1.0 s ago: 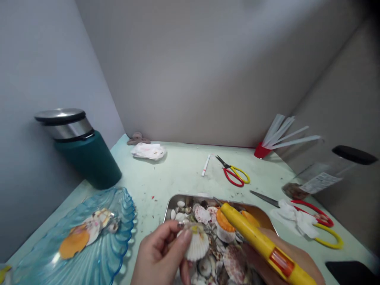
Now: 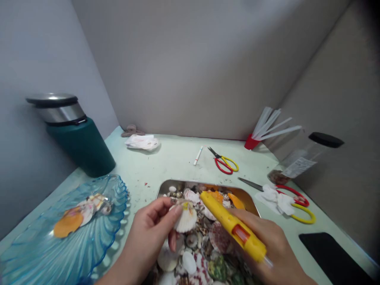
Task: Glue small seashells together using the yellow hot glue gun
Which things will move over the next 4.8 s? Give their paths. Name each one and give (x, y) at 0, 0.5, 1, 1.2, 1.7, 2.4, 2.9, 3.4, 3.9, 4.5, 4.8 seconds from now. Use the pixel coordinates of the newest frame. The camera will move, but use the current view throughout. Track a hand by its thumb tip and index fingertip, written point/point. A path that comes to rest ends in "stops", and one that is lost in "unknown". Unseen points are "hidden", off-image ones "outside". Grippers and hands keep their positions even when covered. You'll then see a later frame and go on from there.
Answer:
yellow hot glue gun: (232, 226) (223, 231) (224, 228) (223, 236) (217, 229) (213, 257) stops
white scallop shell with yellow tip: (186, 218) (181, 213) (181, 216) (184, 220) (190, 226) (210, 263) (205, 257) stops
left hand: (185, 208)/(178, 220) (178, 208)/(175, 214) (178, 208)/(176, 217) (183, 210)/(178, 217) (191, 213)/(184, 221) (211, 254)/(204, 238) (208, 245)/(202, 239) (204, 240)/(200, 236) stops
right hand: (233, 234)/(225, 221) (243, 243)/(222, 222) (245, 238)/(224, 216) (241, 242)/(221, 221) (240, 244)/(222, 216) (227, 252)/(218, 251) (222, 250)/(213, 245) (220, 249)/(211, 245) (220, 250)/(210, 246) (219, 248)/(207, 241) (221, 251)/(208, 244)

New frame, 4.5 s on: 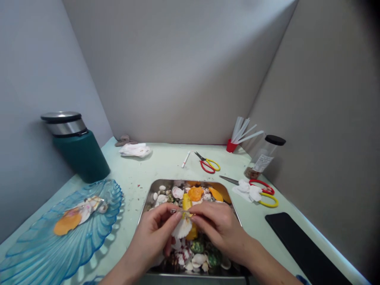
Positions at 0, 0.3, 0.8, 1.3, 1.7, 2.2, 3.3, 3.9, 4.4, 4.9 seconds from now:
left hand: (183, 212)/(183, 217) (183, 213)/(183, 216) (184, 215)/(184, 218) (184, 214)/(184, 218) (184, 213)/(183, 218) (184, 213)/(184, 220) (183, 214)/(184, 220) (182, 214)/(185, 216) (185, 214)/(186, 216) (184, 221)/(186, 223)
right hand: (194, 219)/(186, 216) (195, 220)/(186, 217) (196, 220)/(188, 217) (196, 221)/(188, 217) (196, 222)/(188, 217) (196, 222)/(189, 216) (197, 222)/(189, 216) (197, 219)/(187, 212) (199, 220)/(189, 213) (199, 226)/(190, 221)

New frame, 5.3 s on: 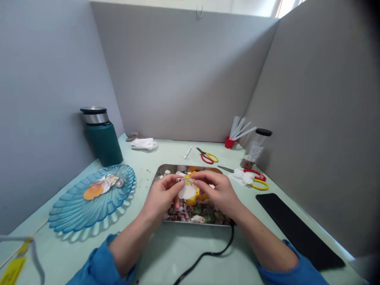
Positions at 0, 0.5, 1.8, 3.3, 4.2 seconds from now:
white scallop shell with yellow tip: (188, 190) (189, 187) (191, 184) (196, 187) (197, 190)
left hand: (187, 181)/(185, 181) (192, 179)/(190, 176) (191, 177)/(190, 177) (197, 180)/(194, 179) (199, 183)/(196, 177)
right hand: (196, 181)/(191, 179) (198, 180)/(192, 177) (200, 180)/(194, 176) (204, 179)/(200, 177) (205, 181)/(200, 179)

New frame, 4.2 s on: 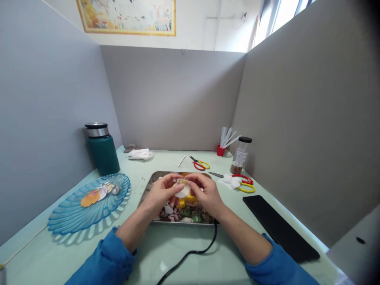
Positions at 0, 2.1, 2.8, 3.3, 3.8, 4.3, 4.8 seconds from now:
left hand: (183, 183)/(183, 180) (178, 180)/(177, 184) stops

